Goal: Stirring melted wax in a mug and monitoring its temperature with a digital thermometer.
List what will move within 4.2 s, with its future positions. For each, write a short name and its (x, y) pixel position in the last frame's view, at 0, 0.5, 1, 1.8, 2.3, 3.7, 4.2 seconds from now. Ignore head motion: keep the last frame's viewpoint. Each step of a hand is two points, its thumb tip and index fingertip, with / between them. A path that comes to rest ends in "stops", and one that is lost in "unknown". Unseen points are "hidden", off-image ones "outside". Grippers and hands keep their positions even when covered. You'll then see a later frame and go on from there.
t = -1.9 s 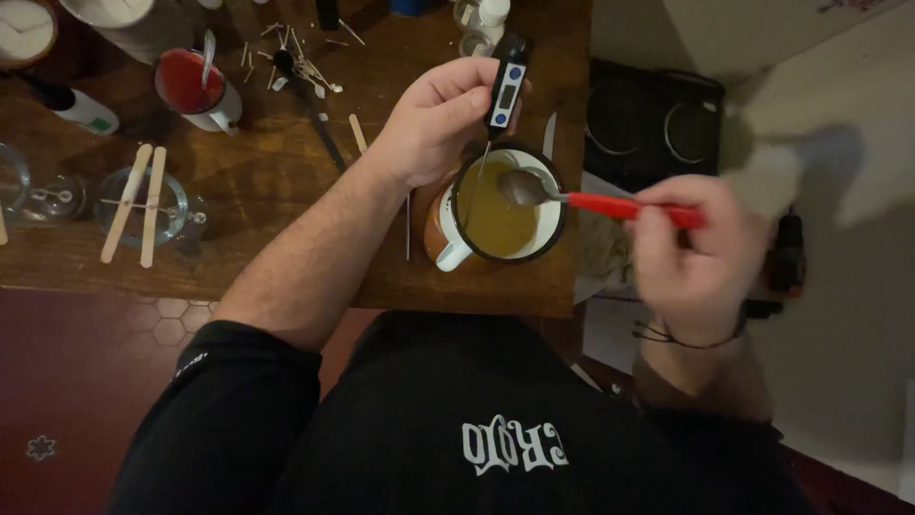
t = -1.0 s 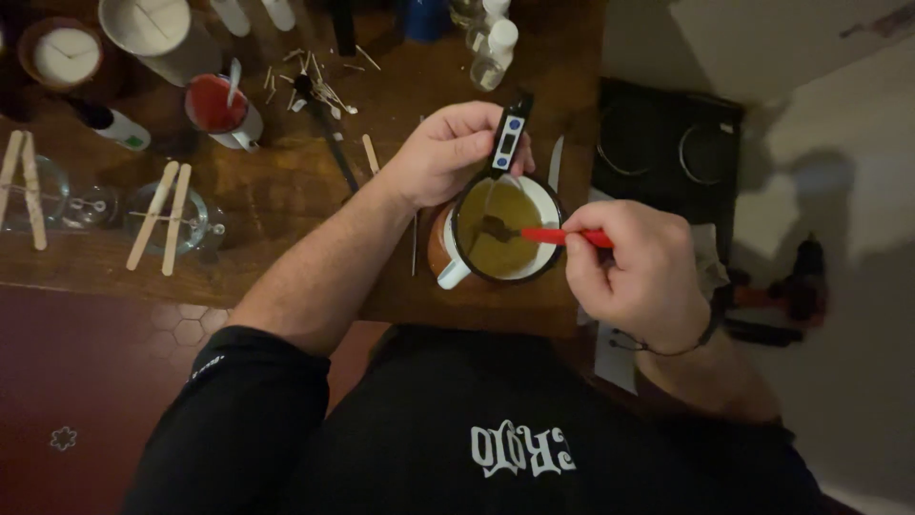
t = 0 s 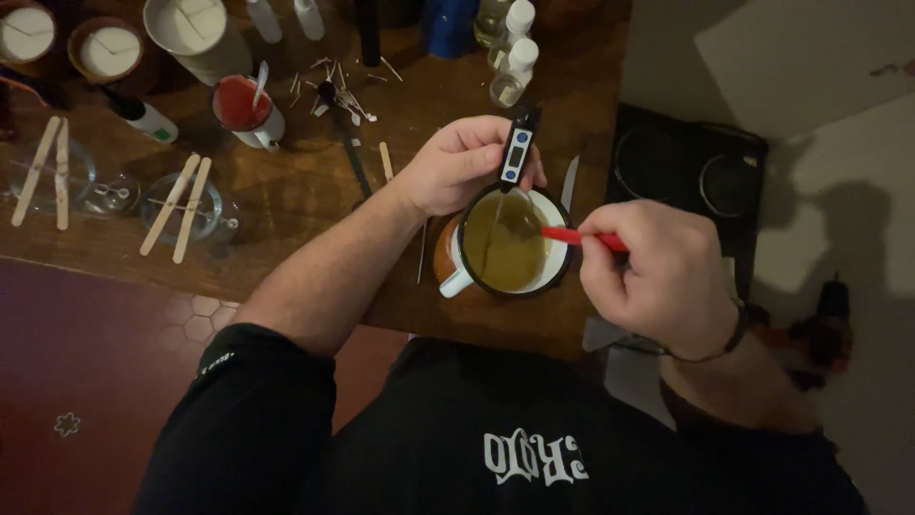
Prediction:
red-handled metal spoon: (562, 235) (560, 241) (539, 230) (539, 230) (539, 230) (548, 224) (544, 249)
right hand: (584, 231)/(583, 233) (597, 227)/(594, 219) (564, 139)/(541, 93) (532, 136)/(507, 130) (526, 130)/(494, 102) (588, 218)/(600, 178) (570, 250)/(564, 236)

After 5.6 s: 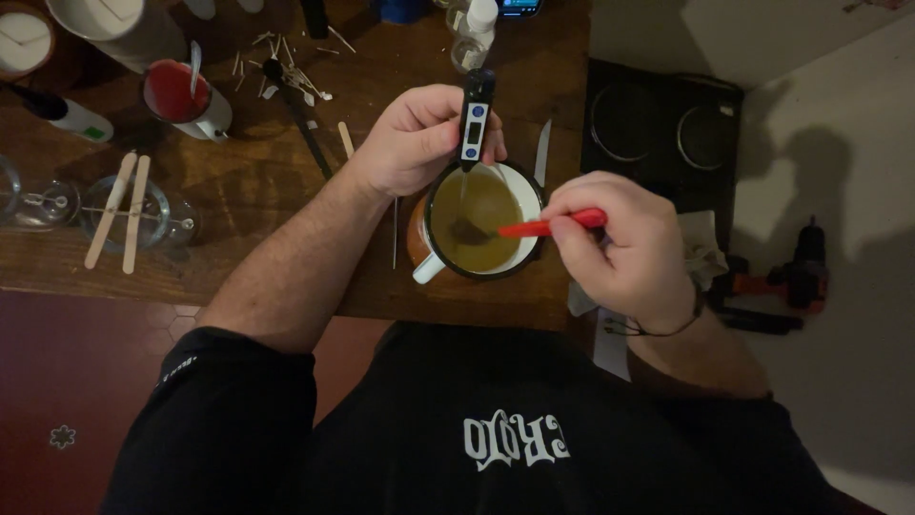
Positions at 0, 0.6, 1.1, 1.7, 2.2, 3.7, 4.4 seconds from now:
red-handled metal spoon: (528, 229) (534, 229) (531, 228) (542, 217) (542, 215) (537, 202) (512, 210)
right hand: (559, 214)/(550, 219) (562, 208)/(554, 215) (557, 211)/(551, 212) (567, 200)/(561, 205) (567, 196)/(560, 201) (556, 187)/(553, 194) (540, 197)/(531, 202)

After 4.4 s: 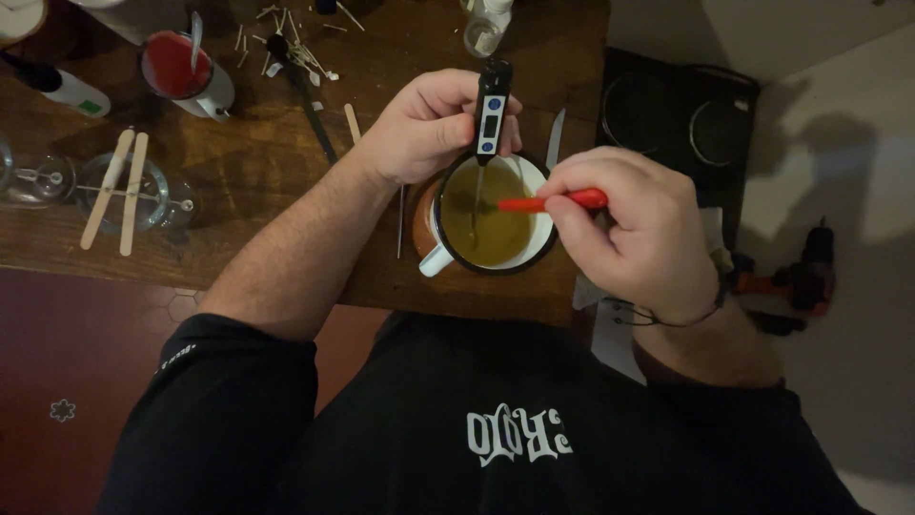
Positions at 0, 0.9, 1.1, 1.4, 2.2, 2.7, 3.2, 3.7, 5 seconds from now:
red-handled metal spoon: (528, 205) (527, 203) (554, 203) (535, 213) (527, 197) (531, 206) (539, 212) (551, 207) (545, 214)
right hand: (556, 191)/(547, 196) (551, 193)/(546, 193) (574, 179)/(573, 182) (563, 193)/(555, 200) (552, 190)/(545, 188) (552, 193)/(546, 195) (564, 193)/(556, 200) (572, 188)/(565, 194) (561, 193)/(558, 197)

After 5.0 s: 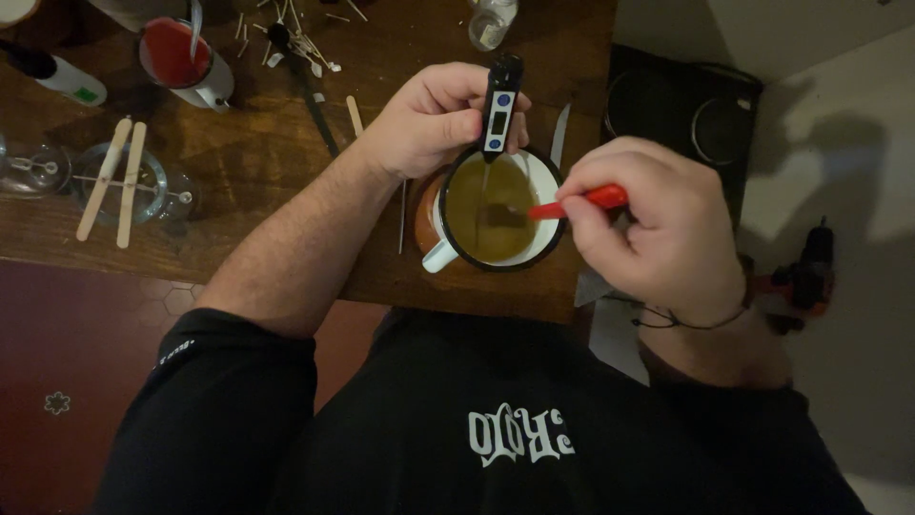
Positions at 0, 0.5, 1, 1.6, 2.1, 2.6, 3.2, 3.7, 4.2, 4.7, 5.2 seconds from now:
red-handled metal spoon: (552, 210) (560, 201) (559, 188) (531, 200) (541, 214) (556, 209) (542, 187) (530, 198) (533, 213) (549, 213) (559, 201)
right hand: (569, 190)/(566, 194) (578, 183)/(572, 187) (577, 173)/(573, 177) (552, 195)/(549, 194) (557, 203)/(556, 199) (581, 187)/(571, 194) (563, 180)/(557, 180) (551, 197)/(543, 192) (553, 202)/(548, 205) (570, 196)/(563, 199) (576, 180)/(576, 187)

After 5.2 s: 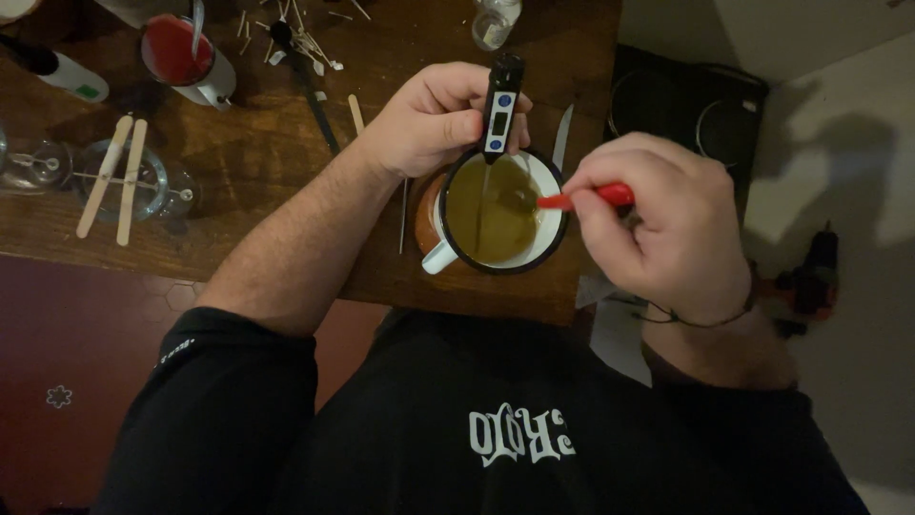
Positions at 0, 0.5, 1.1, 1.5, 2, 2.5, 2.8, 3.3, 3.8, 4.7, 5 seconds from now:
red-handled metal spoon: (560, 202) (553, 189) (527, 208) (528, 203) (548, 213) (560, 205) (533, 211) (548, 216) (558, 207) (562, 201) (538, 219)
right hand: (578, 181)/(578, 188) (575, 179)/(566, 180) (548, 201)/(543, 201) (554, 197)/(544, 197) (572, 196)/(564, 197) (583, 184)/(577, 192) (559, 202)/(549, 202) (569, 197)/(561, 200) (581, 189)/(573, 196) (587, 185)/(579, 190) (559, 206)/(552, 211)

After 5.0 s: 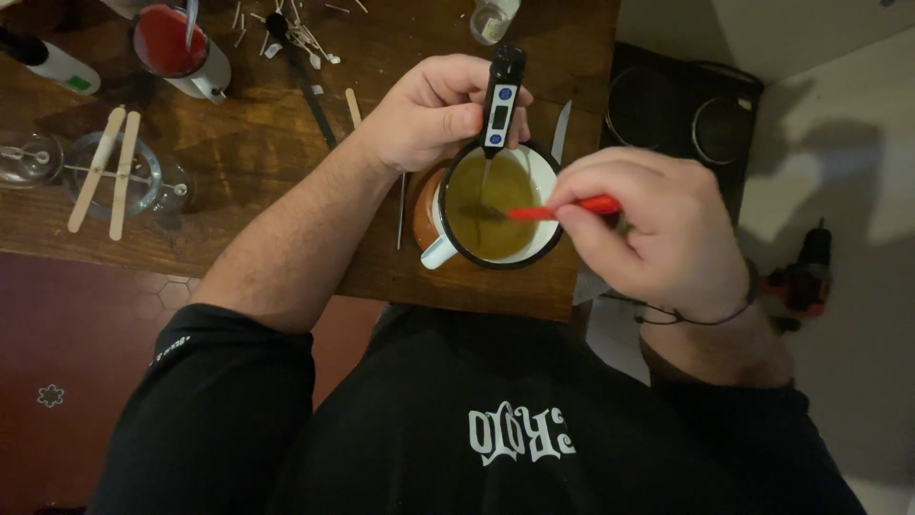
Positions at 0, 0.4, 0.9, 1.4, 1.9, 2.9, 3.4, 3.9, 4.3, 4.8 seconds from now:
red-handled metal spoon: (539, 213) (537, 215) (547, 220) (554, 190) (530, 249) (521, 241) (528, 214) (525, 217) (533, 210) (533, 214)
left hand: (476, 121)/(525, 97) (478, 122)/(526, 100) (476, 121)/(524, 98) (464, 103)/(514, 88) (464, 105)/(519, 94) (469, 112)/(521, 102) stops
right hand: (560, 200)/(553, 205) (561, 201)/(554, 206) (577, 202)/(566, 209) (582, 187)/(575, 188) (562, 241)/(553, 241) (554, 229)/(541, 233) (563, 210)/(552, 214) (561, 209)/(549, 211) (571, 203)/(558, 206) (571, 205)/(558, 207)

